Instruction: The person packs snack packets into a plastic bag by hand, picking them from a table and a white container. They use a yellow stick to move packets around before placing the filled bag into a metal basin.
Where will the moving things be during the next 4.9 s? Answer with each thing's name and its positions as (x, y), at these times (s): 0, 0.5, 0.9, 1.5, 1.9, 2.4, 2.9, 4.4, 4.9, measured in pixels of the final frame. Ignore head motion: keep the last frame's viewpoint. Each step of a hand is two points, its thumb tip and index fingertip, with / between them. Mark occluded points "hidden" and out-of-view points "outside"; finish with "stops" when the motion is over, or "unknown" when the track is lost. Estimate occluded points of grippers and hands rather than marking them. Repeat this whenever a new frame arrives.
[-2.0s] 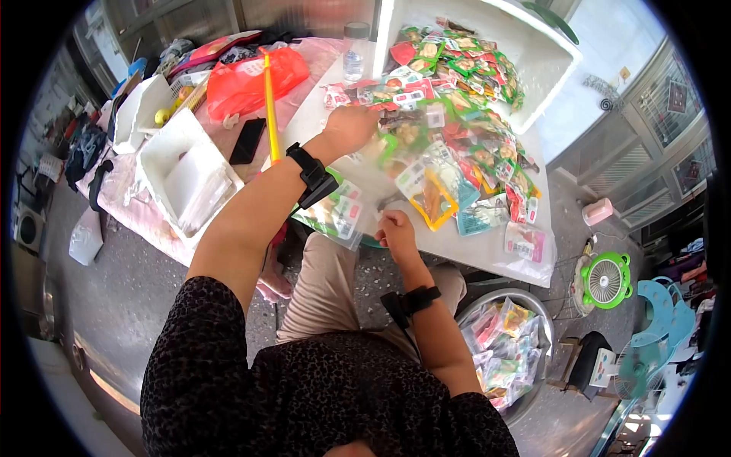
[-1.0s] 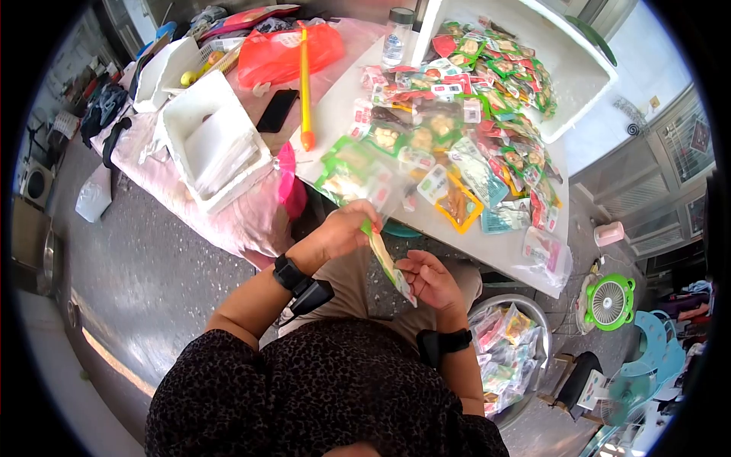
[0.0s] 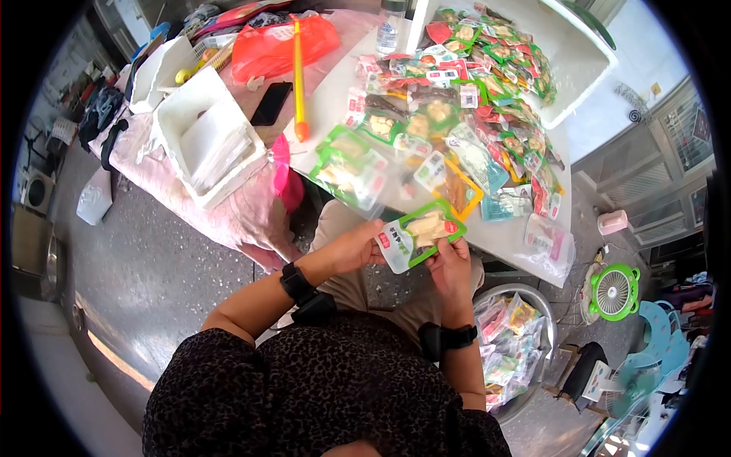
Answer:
green snack packet with white label: (420, 234) (426, 236) (425, 215) (381, 183) (364, 175) (358, 165) hidden (516, 327) hidden
clear plastic bag of green packets: (355, 170) (355, 170) (360, 169) (359, 170) (352, 170) (352, 171) (377, 170) (563, 338) (518, 350)
left hand: (387, 230)/(396, 232) (388, 217)/(389, 204) (379, 205)/(375, 202) (380, 210)/(377, 209) (375, 214)/(376, 209) (358, 224)/(370, 201) (348, 153)/(356, 143) (404, 252)/(414, 247) (367, 233)/(371, 226)
right hand: (444, 239)/(442, 233) (454, 242)/(448, 234) (448, 223)/(443, 217) (402, 195)/(397, 196) (387, 198)/(387, 197) (382, 196)/(379, 193) (435, 190)/(432, 184) (538, 339)/(538, 339) (523, 350)/(524, 351)

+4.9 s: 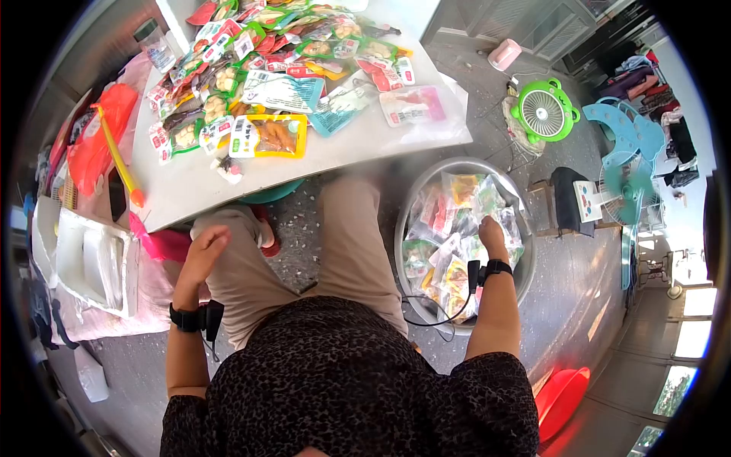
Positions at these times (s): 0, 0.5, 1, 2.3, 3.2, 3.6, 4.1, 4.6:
clear plastic bag for yellow packets: hidden hidden hidden (100, 275) (177, 228) (195, 212) (182, 209) (185, 208)
left hand: (224, 239)/(227, 229) (159, 245)/(157, 238) (105, 272)/(102, 272) (85, 273)/(88, 275) (201, 206)/(195, 205) (229, 211)/(229, 209) (208, 196)/(205, 197) (211, 195)/(209, 194)
right hand: (481, 224)/(484, 223) (366, 195)/(364, 185) (330, 209)/(327, 201) (328, 208)/(325, 201) (269, 204)/(271, 196) (233, 187)/(231, 189) (248, 159)/(254, 129) (278, 131)/(276, 112)

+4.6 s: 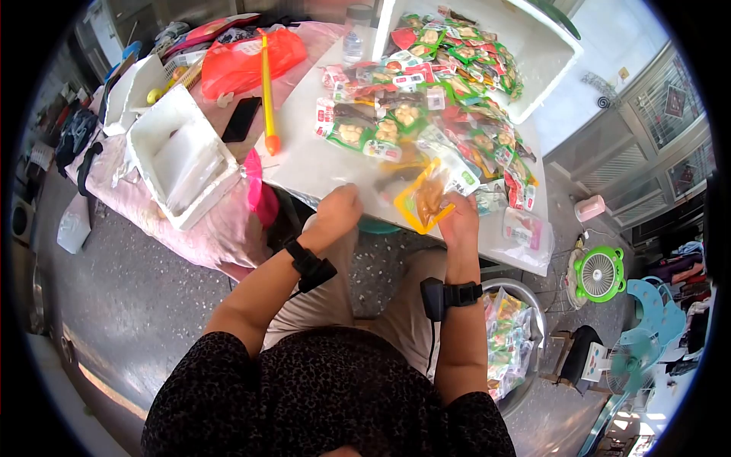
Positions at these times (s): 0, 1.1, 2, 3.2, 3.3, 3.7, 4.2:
clear plastic bag for yellow packets: (323, 191) (321, 183) (329, 181) (335, 170) stops
yellow snack packet: (434, 192) (389, 213) (379, 212) (343, 167) (343, 165) (339, 165) (336, 163)
yellow snack packet: (402, 167) (402, 167) (402, 167) (402, 167) (402, 167) (399, 158) (416, 150)
left hand: (355, 199)/(353, 197) (356, 196)/(357, 193) (364, 205)/(365, 205) (359, 205)/(362, 198) (359, 205)/(362, 199) (358, 205)/(360, 201) (377, 199)/(371, 179)
right hand: (448, 195)/(453, 179) (396, 216)/(398, 210) (398, 219)/(398, 209) (404, 179)/(404, 170) (414, 170)/(415, 161) (415, 158)/(413, 155) (442, 167)/(436, 166)

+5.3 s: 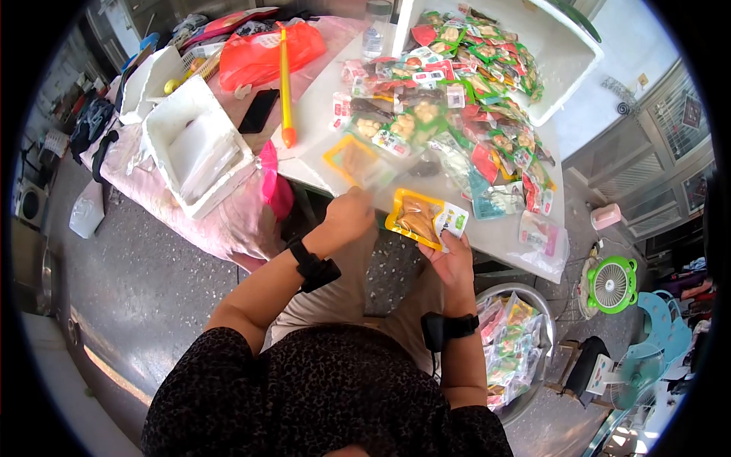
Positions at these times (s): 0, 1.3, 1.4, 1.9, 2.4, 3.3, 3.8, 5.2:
yellow snack packet: (356, 161) (360, 158) (358, 153) (356, 147) (355, 146) (360, 150) stops
yellow snack packet: (426, 219) (347, 177) (343, 175) (339, 169) (345, 167) (348, 173) stops
yellow snack packet: hidden hidden hidden hidden hidden hidden (384, 91) (393, 251)
clear and red packet with dark snack: (420, 169) (420, 169) (420, 169) (420, 169) (432, 168) (435, 180) stops
left hand: (369, 209)/(366, 204) (372, 209)/(373, 204) (373, 206)/(373, 202) (363, 188)/(362, 185) (374, 200)/(373, 195) (380, 111)/(378, 105) (374, 100)/(376, 93) (388, 224)/(393, 220)
right hand: (445, 232)/(444, 218) (378, 202)/(370, 200) (379, 197)/(372, 192) (398, 199)/(400, 191) (422, 202)/(424, 192) (428, 216)/(441, 204) (427, 215)/(441, 203) (426, 257)/(416, 243)

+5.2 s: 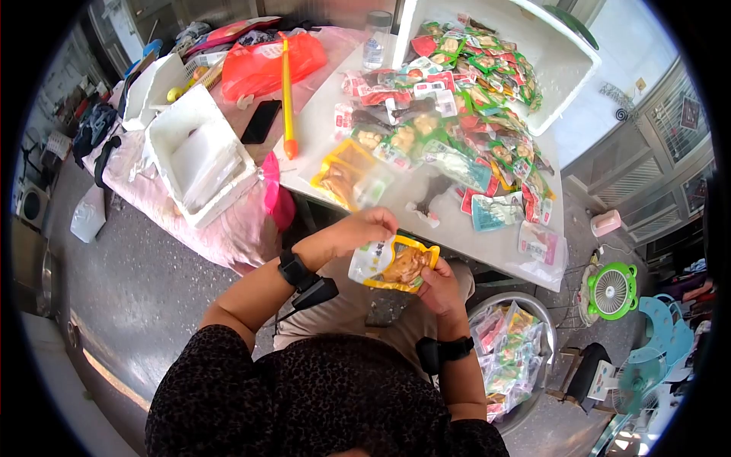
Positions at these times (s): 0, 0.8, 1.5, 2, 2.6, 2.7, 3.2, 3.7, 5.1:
clear plastic bag for yellow packets: (353, 178) (355, 181) (360, 188) (362, 190) (374, 193) (379, 215) (432, 311) (525, 342) hidden
yellow snack packet: (394, 263) (402, 218) (375, 191) (368, 187) hidden hidden hidden hidden hidden
left hand: (389, 236)/(393, 232) (371, 213)/(371, 210) (377, 232)/(379, 226) (368, 239)/(376, 219) (346, 167)/(357, 165) (355, 187)/(366, 187) (397, 278)/(404, 270) (348, 255)/(355, 242) (346, 255)/(349, 242)
right hand: (426, 268)/(416, 255) (422, 231)/(423, 218) (392, 214)/(388, 216) (394, 211)/(390, 209) (459, 210)/(457, 204) (462, 218)/(467, 201) (458, 312)/(459, 311) (527, 352)/(527, 355) (482, 328)/(485, 324)

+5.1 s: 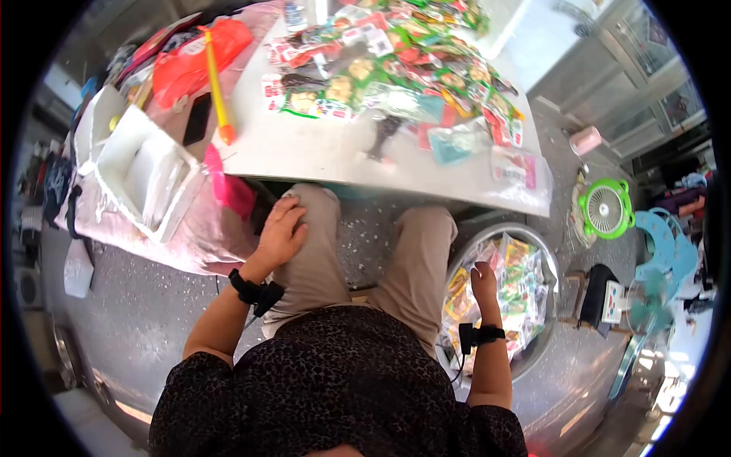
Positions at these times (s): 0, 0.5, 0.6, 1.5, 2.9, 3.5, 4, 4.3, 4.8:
clear plastic bag: hidden hidden hidden (152, 188) (272, 147) (283, 165) (290, 164) (294, 162) (298, 161)
clear and red packet with dark snack: (385, 134) (385, 134) (385, 134) (385, 134) (383, 135) (399, 153) (393, 165) (387, 174) (366, 173)
left hand: (304, 226)/(303, 211) (153, 187)/(142, 178) (146, 189)/(136, 179) (136, 186)/(139, 186) (313, 159)/(310, 161) (325, 170)/(326, 165) (338, 169)/(336, 165) (342, 168)/(341, 157) (351, 174)/(356, 164)
right hand: (474, 269)/(476, 264) (419, 243)/(426, 228) (419, 242)/(426, 228) (419, 243)/(425, 230) (359, 167)/(373, 145) (417, 177)/(417, 170) (436, 177)/(430, 176) (425, 183)/(420, 183) (398, 167)/(393, 167)

